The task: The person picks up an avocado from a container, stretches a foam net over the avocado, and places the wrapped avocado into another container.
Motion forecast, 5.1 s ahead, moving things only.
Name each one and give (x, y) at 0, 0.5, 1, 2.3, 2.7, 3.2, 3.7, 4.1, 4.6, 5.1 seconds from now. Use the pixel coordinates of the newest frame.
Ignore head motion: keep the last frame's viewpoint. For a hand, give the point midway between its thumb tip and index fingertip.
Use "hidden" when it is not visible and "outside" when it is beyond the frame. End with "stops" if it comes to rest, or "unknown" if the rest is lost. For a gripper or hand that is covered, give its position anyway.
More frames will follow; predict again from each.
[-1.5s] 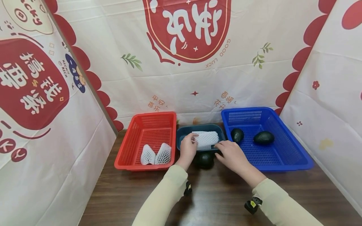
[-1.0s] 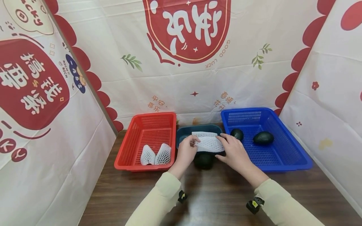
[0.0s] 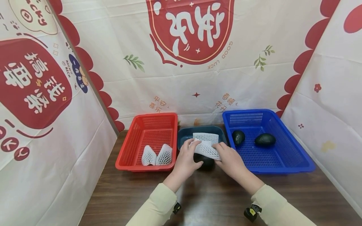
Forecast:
dark green avocado: (206, 163) (206, 163) hidden (206, 160) (206, 163) (210, 161) (217, 150) (213, 150) (210, 153) (206, 154)
white foam net: (207, 150) (206, 160) (205, 163) (194, 157) (193, 156) (192, 155) (191, 155) (193, 157) stops
left hand: (208, 151) (210, 159) (206, 159) (194, 155) (193, 156) (191, 155) (192, 155) (195, 156) (197, 156) (199, 156)
right hand: (219, 153) (214, 160) (213, 160) (215, 158) (212, 161) (216, 158) (226, 146) (223, 146) (216, 151) (211, 153)

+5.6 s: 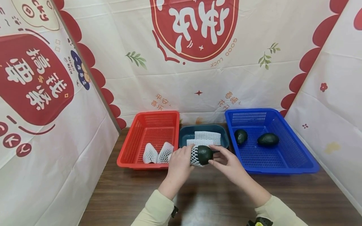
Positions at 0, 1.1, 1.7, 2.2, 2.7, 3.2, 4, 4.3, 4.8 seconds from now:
dark green avocado: (203, 155) (204, 159) (203, 160) (203, 162) (202, 159) (201, 154) (202, 149) (194, 150) (180, 149)
white foam net: (195, 156) (202, 159) (203, 160) (203, 162) (201, 158) (200, 152) (202, 147) (194, 147) (180, 147)
left hand: (201, 155) (210, 156) (212, 159) (211, 162) (212, 160) (202, 153) (201, 149) (194, 146) (183, 144)
right hand: (214, 154) (213, 158) (215, 160) (215, 151) (212, 153) (215, 153) (213, 154) (206, 156) (192, 164)

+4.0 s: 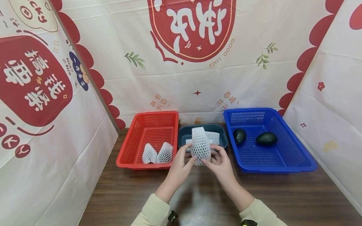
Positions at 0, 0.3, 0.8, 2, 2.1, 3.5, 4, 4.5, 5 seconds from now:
dark green avocado: (201, 149) (193, 149) (179, 149) (139, 144) (137, 143) (141, 152) stops
white foam net: (200, 147) (193, 147) (179, 147) (139, 141) (138, 141) (141, 149) (142, 151) stops
left hand: (200, 149) (193, 145) (182, 143) (144, 143) (143, 143) (144, 156) (144, 157) (144, 155) (144, 154)
right hand: (212, 154) (205, 156) (191, 164) (175, 167) (175, 167) (173, 166) stops

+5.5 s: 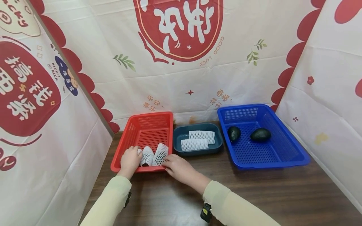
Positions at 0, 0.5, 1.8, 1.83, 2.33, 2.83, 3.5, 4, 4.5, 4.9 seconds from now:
white foam net: (139, 153) (127, 161) (132, 159) stops
dark green avocado: (234, 133) (234, 133) (234, 133) (234, 133) (234, 133) (234, 133) (233, 135) (236, 137) (238, 141) (240, 144)
left hand: (147, 151) (154, 159) (181, 142) (183, 142) (218, 145) (247, 162) (249, 165) stops
right hand: (170, 166) (174, 168) (208, 149) (209, 149) (224, 140) (236, 135) (239, 134) (243, 135) (245, 140) (247, 143)

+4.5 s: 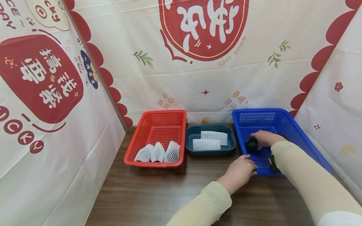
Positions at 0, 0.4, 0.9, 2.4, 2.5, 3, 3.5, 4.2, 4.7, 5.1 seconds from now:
dark green avocado: (252, 145) (254, 148) (259, 147) (229, 154) (227, 156) (219, 161) (215, 161) stops
left hand: (263, 171) (263, 171) (263, 171) (223, 154) (221, 155) (214, 160) (211, 163) (209, 163) stops
right hand: (260, 145) (262, 148) (266, 147) (239, 153) (237, 155) (232, 160) (229, 161) (227, 164) stops

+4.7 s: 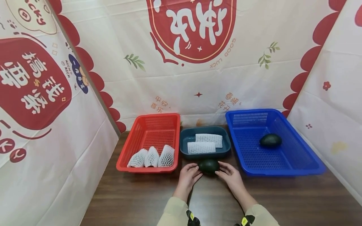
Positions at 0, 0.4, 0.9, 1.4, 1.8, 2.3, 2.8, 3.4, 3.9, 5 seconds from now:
left hand: (204, 166) (203, 166) (204, 165) (204, 164) (203, 164) (203, 165) (203, 167) (204, 160) (209, 143) (204, 143)

